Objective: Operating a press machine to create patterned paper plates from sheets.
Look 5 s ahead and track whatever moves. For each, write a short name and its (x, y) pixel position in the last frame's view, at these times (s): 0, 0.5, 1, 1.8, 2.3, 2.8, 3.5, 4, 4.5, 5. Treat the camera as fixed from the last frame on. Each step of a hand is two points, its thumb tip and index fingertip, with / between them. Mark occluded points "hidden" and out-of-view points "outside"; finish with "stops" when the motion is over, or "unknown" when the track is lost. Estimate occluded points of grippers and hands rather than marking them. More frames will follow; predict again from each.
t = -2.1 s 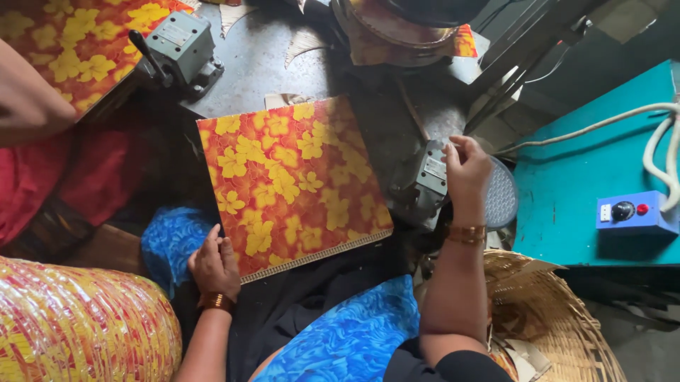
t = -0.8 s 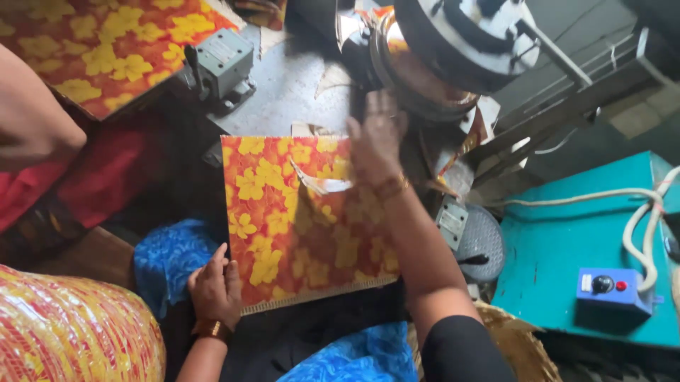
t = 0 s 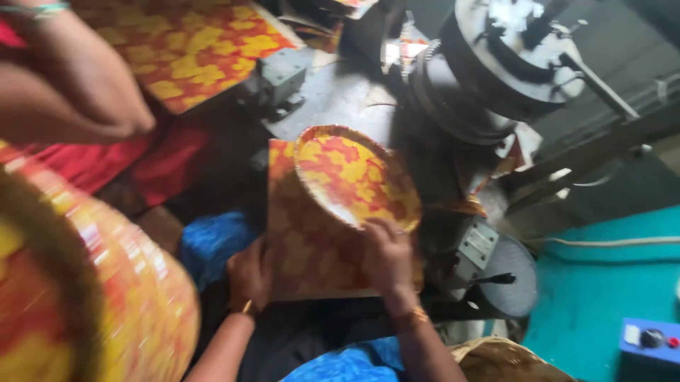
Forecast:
red and yellow floral paper sheet: (331, 233) (330, 288) (322, 219) (332, 251) (415, 173) (443, 116) (527, 155) (527, 157) hidden hidden
round floral paper plate: (357, 180) (32, 185) outside stops
left hand: (273, 248)/(269, 234) (290, 246)/(272, 223) (269, 255)/(261, 237) (267, 245)/(278, 224) (298, 263)/(298, 252) (296, 254)/(291, 250) (289, 272)/(286, 266) (291, 269)/(288, 264) (301, 263)/(294, 263) (259, 269)/(253, 264)
right hand: (374, 232)/(368, 222) outside (286, 326)/(282, 295) (427, 281)/(411, 279) (452, 262)/(448, 238) (468, 195)/(464, 176) (488, 146)/(485, 143) (491, 143)/(484, 141) (506, 258)/(518, 246) (423, 296)/(415, 267)

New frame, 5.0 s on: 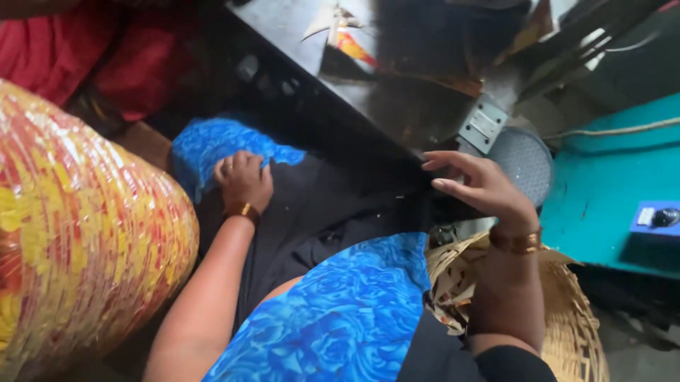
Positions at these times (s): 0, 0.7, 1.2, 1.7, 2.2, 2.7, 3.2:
curved floral paper offcut: (441, 81) (441, 81) (441, 81) (441, 81) (441, 81) (456, 109) (425, 72)
left hand: (270, 168)/(263, 162) (293, 163)/(287, 154) (295, 166)/(289, 156) (293, 163)/(288, 156) (279, 170)/(276, 163) stops

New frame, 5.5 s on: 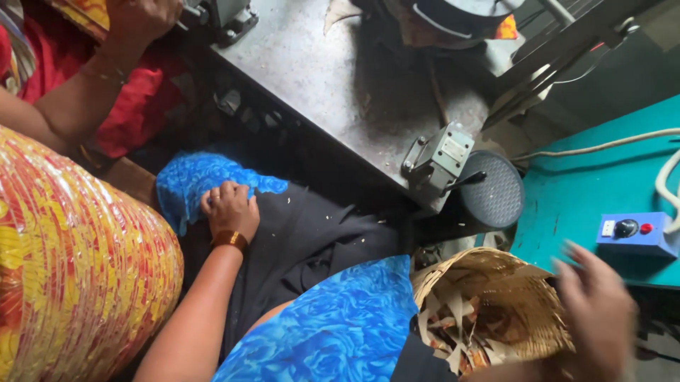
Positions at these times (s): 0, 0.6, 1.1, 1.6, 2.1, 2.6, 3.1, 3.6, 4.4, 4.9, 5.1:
red and yellow floral paper sheet: (438, 36) (438, 36) (438, 36) (438, 36) (438, 36) (438, 36) (438, 36) (438, 36) (424, 27) (428, 5) (427, 24)
black-handled press control lever: (474, 178) (477, 152) (480, 133) (483, 128) (485, 127) (482, 124) (472, 171) stops
curved floral paper offcut: hidden hidden hidden hidden hidden hidden (416, 38) (405, 100) (395, 113) stops
right hand: (560, 268)/(572, 249) (479, 134)/(495, 123) (483, 108)/(484, 112) (478, 108)/(480, 108) (478, 109)/(478, 110) (477, 110)/(478, 112) (389, 108)/(398, 97) (355, 107)/(365, 91) (407, 56)/(408, 49) (405, 25)/(425, 11) (418, 46)/(420, 35)

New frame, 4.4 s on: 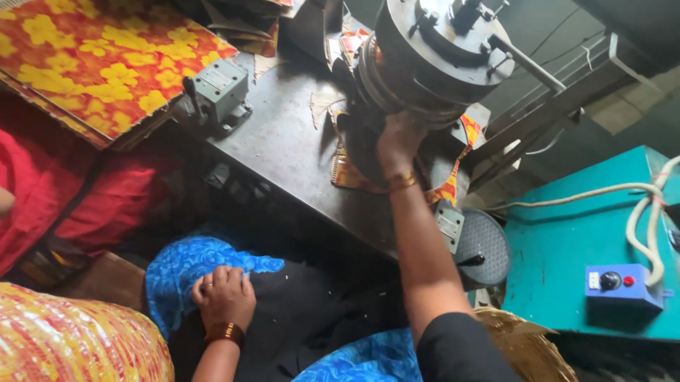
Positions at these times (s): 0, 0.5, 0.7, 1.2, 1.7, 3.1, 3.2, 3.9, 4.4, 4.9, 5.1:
red and yellow floral paper sheet: (404, 104) (404, 79) (405, 95) (407, 81) (407, 81) (423, 73) (425, 76) (449, 203) outside outside outside
black-handled press control lever: (472, 261) (472, 261) (472, 261) (472, 261) (479, 195) hidden hidden hidden (471, 248) stops
curved floral paper offcut: (380, 189) (380, 189) (380, 189) (380, 189) (380, 189) (380, 189) (380, 189) (380, 189) (380, 189) (397, 188) (393, 189)
right hand: (389, 124)/(389, 116) (383, 93)/(401, 80) (398, 112)/(399, 102) (401, 171)/(404, 163) (475, 172)/(476, 173) (408, 98)/(416, 94) (414, 102)/(421, 95) (520, 217)/(508, 213) (542, 381)/(548, 378) (342, 187)/(353, 167) (331, 178)/(335, 165)

